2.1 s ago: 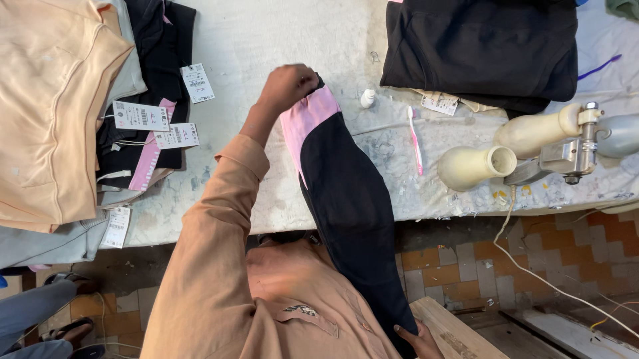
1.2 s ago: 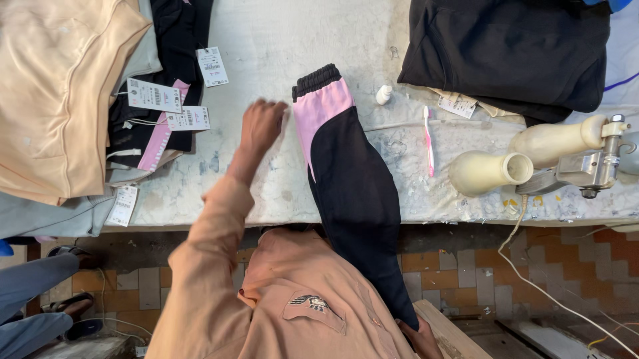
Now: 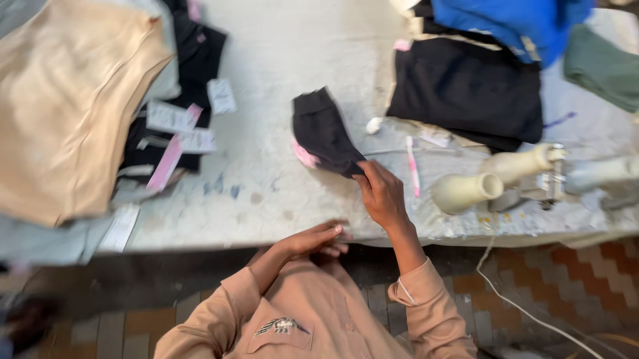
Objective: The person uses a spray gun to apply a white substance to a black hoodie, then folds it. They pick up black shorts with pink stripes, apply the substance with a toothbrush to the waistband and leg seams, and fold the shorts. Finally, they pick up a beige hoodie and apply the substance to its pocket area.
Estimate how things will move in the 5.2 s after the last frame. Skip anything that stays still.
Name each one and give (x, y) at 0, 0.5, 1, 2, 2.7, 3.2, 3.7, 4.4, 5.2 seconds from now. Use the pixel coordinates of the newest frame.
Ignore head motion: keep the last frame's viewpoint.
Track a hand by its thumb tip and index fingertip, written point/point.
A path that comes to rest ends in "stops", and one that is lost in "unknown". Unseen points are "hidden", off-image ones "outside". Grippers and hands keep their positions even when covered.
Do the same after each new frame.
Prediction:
black pants with pink panel: (327, 138) (491, 87) (453, 77) hidden hidden hidden (466, 92) stops
beige printed hoodie: (72, 108) (72, 108) (72, 108) (40, 105) outside outside (291, 94) (297, 150) (292, 154)
small white bottle: (374, 126) (374, 126) (374, 126) (374, 126) (374, 126) (374, 126) (374, 126) (374, 126) (400, 166)
left hand: (340, 234)/(343, 221) (377, 80)/(367, 63) (289, 97)/(268, 77) (101, 197)/(42, 210) outside unknown
right hand: (357, 177)/(359, 166) outside (439, 22)/(443, 25) (167, 64)/(178, 58) unknown

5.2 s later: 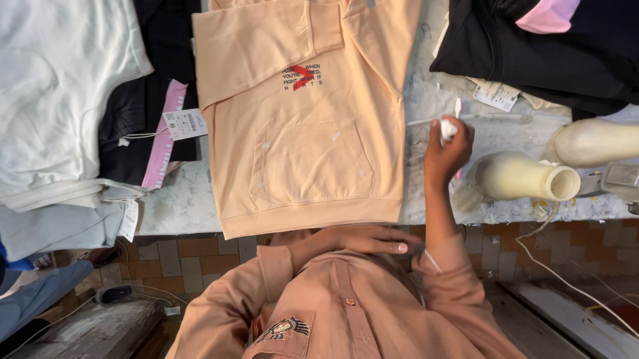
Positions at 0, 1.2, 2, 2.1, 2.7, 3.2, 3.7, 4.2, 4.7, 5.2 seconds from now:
small white bottle: (447, 130) (445, 154) stops
left hand: (401, 251)/(414, 240) (358, 171)/(357, 166) (360, 168)/(356, 165) (361, 169)/(356, 164) (344, 168)/(359, 158) (343, 169)/(359, 154) (346, 169)/(359, 154) (346, 168)/(360, 151) stops
right hand: (434, 122)/(444, 119) (368, 175)/(369, 163) (369, 175)/(367, 163) (369, 173)/(367, 162) (361, 171)/(361, 165) (362, 176)/(366, 170) (364, 169)/(365, 164) (365, 174)/(369, 170) (367, 175)/(366, 169) (368, 179)/(363, 171)

